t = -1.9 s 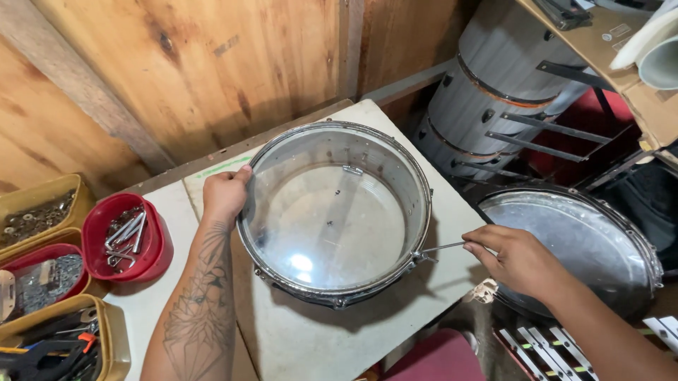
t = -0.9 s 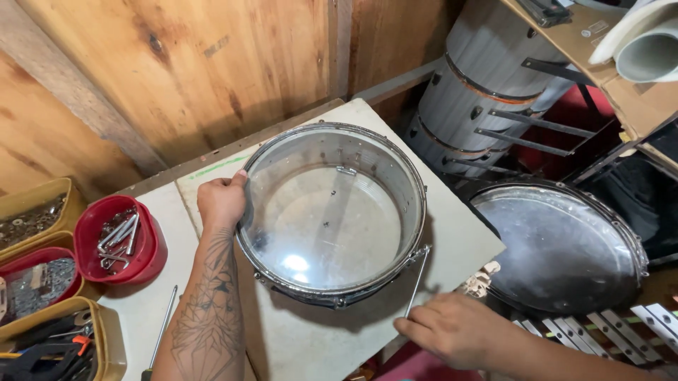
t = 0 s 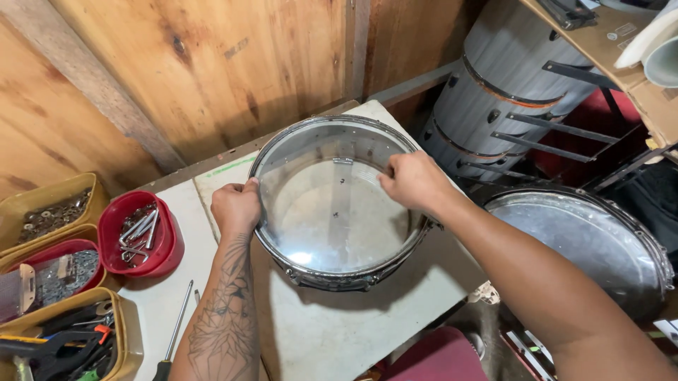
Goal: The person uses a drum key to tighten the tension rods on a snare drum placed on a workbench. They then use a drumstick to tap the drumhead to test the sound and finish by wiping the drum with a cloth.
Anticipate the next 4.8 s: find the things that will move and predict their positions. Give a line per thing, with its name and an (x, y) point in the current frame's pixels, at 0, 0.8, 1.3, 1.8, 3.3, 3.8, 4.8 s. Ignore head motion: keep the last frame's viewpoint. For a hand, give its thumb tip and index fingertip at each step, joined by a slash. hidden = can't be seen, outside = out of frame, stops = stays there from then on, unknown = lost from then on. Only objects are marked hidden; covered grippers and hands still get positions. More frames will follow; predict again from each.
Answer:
snare drum with clear head: (339, 203) (341, 201) (339, 196) (333, 192) stops
small steel wrench: (390, 175) (423, 189) (391, 220) (415, 230) (371, 228) (361, 227) (405, 203)
left hand: (253, 182)/(250, 191) (254, 183)/(251, 193) (250, 187)/(252, 200) (249, 200)/(249, 213) (250, 201)/(250, 212) (251, 201)/(250, 213) (264, 208)/(243, 208)
right hand: (383, 179)/(391, 180) (424, 207)/(434, 203) (414, 241)/(410, 238) (416, 238)/(409, 235) (392, 237)/(400, 232) (359, 234)/(362, 219) (377, 170)/(368, 168)

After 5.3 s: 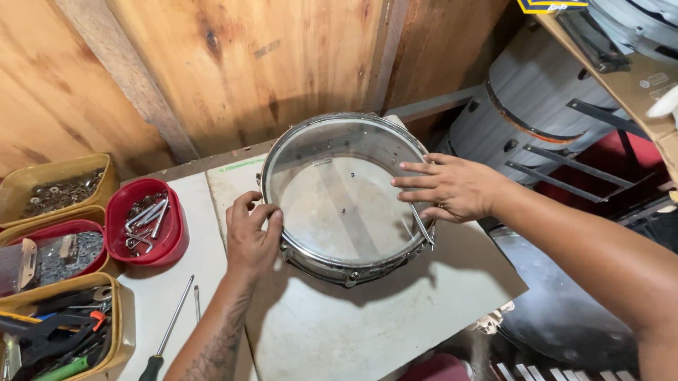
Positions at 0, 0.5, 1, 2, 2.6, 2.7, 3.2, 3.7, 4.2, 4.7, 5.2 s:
snare drum with clear head: (347, 197) (348, 195) (348, 200) (344, 218) (341, 210) stops
small steel wrench: (421, 223) (426, 218) (462, 204) (452, 192) (458, 231) (459, 233) (452, 229) (460, 230) (458, 240) (444, 248) (398, 234)
left hand: (278, 214)/(275, 212) (297, 254)/(276, 215) (330, 279)/(295, 255) (380, 301)/(346, 292) (390, 285)/(357, 283) (393, 284)/(358, 283) (393, 284)/(359, 282) (381, 290)/(361, 275) (385, 284)/(365, 270) (385, 283)/(367, 273) (386, 285)/(367, 277)
right hand: (420, 216)/(401, 197) (426, 217)/(424, 191) (463, 207)/(491, 208) (446, 189)/(447, 191) (442, 232)/(441, 225) (443, 233)/(441, 224) (440, 237)/(430, 224) (464, 242)/(460, 225) (472, 281)/(460, 251) (467, 299)/(435, 290) (387, 247)/(390, 235)

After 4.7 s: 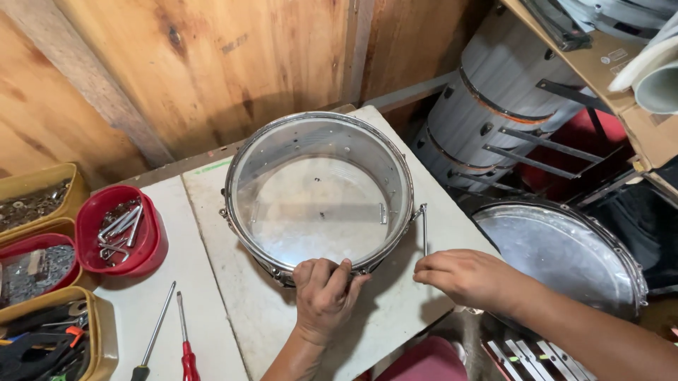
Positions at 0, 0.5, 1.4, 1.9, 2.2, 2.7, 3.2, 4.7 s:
small steel wrench: (425, 233) (378, 223) (411, 195) (406, 188) (410, 183) (397, 236) (417, 236) (369, 219)
left hand: (368, 272)/(349, 264) (368, 274)/(349, 268) (364, 275)/(345, 272) (364, 287)/(345, 268) (307, 293)/(292, 259) (348, 278)/(325, 265) (363, 278)/(343, 272) (361, 277)/(341, 273)
right hand: (450, 281)/(418, 276) (368, 237)/(371, 224) (404, 177)/(411, 171) (407, 208)/(428, 216) (411, 204)/(432, 211) (402, 249)/(402, 243) (414, 245)/(407, 240) (363, 226)/(381, 223)

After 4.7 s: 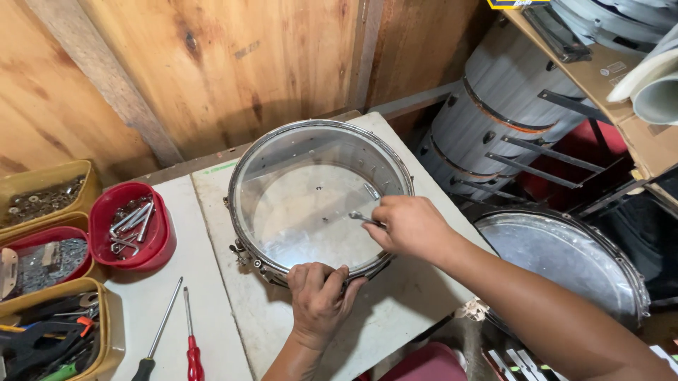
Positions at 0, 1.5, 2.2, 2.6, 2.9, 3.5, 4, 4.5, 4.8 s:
snare drum with clear head: (321, 203) (320, 205) (316, 204) (323, 223) (334, 232) (333, 230) (334, 229) (334, 217) (333, 213)
small steel wrench: (372, 221) (440, 230) (424, 241) (429, 202) (457, 169) (447, 257) (439, 251) (447, 209) (449, 207)
left hand: (363, 276)/(344, 272) (361, 270)/(339, 285) (373, 256)/(353, 273) (428, 297)/(410, 263) (414, 307)/(402, 277) (292, 317)/(279, 289) (300, 314)/(274, 291) (323, 298)/(290, 292) (336, 295)/(306, 288)
right hand: (366, 227)/(383, 226) (465, 233)/(462, 226) (420, 267)/(429, 257) (419, 205)/(431, 208) (450, 171)/(458, 179) (438, 261)/(424, 249) (436, 259)/(423, 242) (456, 212)/(452, 204) (460, 213)/(463, 209)

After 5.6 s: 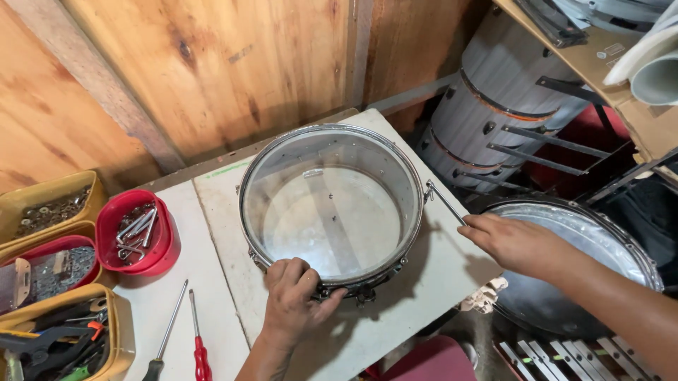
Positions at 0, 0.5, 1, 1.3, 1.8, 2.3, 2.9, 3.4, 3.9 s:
snare drum with clear head: (332, 210) (330, 208) (329, 208) (331, 211) (333, 211) (331, 209) (318, 196) (321, 193) (325, 198)
small steel wrench: (448, 207) (439, 204) (396, 203) (377, 177) (416, 180) (413, 157) (416, 183) (388, 331) (276, 344)
left hand: (345, 287)/(309, 289) (346, 286)/(308, 290) (346, 285)/(307, 292) (346, 288)/(305, 293) (345, 289)/(307, 292) (344, 287)/(305, 293) (335, 279)/(334, 258) (382, 266)/(374, 269) (256, 326)/(248, 324)
right hand: (502, 243)/(462, 229) (463, 243)/(449, 238) (384, 217)/(396, 206) (367, 189)/(390, 184) (384, 160)/(404, 163) (413, 171)/(430, 175) (412, 205)/(440, 216) (401, 351)/(411, 348) (289, 354)/(304, 355)

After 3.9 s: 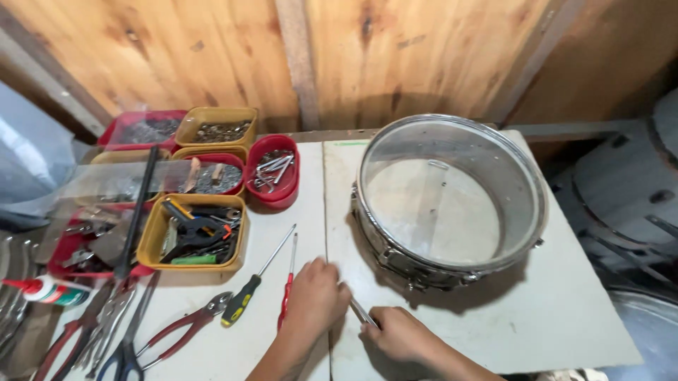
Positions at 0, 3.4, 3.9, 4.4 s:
small steel wrench: (360, 312) (296, 270) stops
black stick: (138, 212) (82, 264) hidden hidden
clear plastic sheet: hidden (140, 187) (131, 217) (125, 237)
left hand: (344, 289)/(337, 283) (35, 202)/(27, 172) unknown
right hand: (364, 327)/(376, 334) (421, 277)/(434, 278) (414, 299)/(420, 312) (388, 301)/(403, 300)

